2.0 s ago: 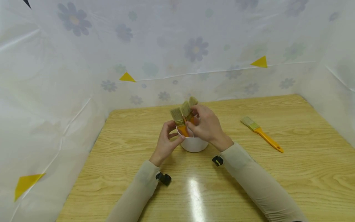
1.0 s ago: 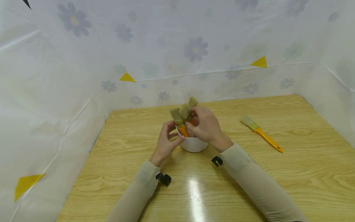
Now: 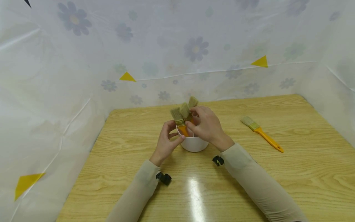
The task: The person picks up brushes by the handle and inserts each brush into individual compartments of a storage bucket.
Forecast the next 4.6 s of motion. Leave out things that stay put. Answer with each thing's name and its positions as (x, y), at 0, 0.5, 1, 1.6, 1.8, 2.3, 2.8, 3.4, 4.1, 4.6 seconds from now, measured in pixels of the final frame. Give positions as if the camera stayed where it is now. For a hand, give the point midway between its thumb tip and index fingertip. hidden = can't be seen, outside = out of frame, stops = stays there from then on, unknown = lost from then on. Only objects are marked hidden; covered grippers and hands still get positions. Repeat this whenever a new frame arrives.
right hand: (190, 117) (191, 116) (193, 115) (196, 113) (197, 112) (200, 112) (207, 112) (216, 113) (223, 114) (225, 114)

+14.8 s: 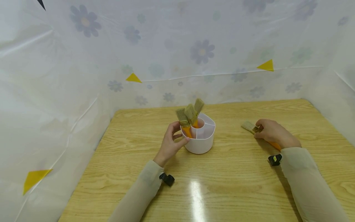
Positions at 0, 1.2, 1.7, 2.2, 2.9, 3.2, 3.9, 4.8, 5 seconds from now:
paintbrush with orange handle: (263, 135) (263, 134) (260, 133) (257, 130) (255, 127) (254, 125) (252, 124) (248, 124) (247, 124)
right hand: (256, 130) (255, 129) (251, 128) (249, 126) (248, 123) (247, 121) (245, 120) (242, 120) (240, 120)

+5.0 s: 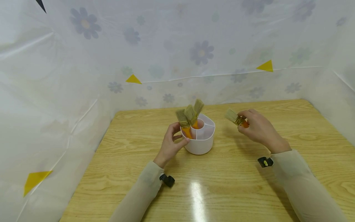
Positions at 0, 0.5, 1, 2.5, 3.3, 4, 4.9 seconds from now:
paintbrush with orange handle: (247, 125) (245, 125) (242, 125) (236, 125) (234, 125) (229, 124) (224, 122)
right hand: (240, 121) (239, 121) (236, 121) (229, 121) (226, 120) (222, 120) (217, 118)

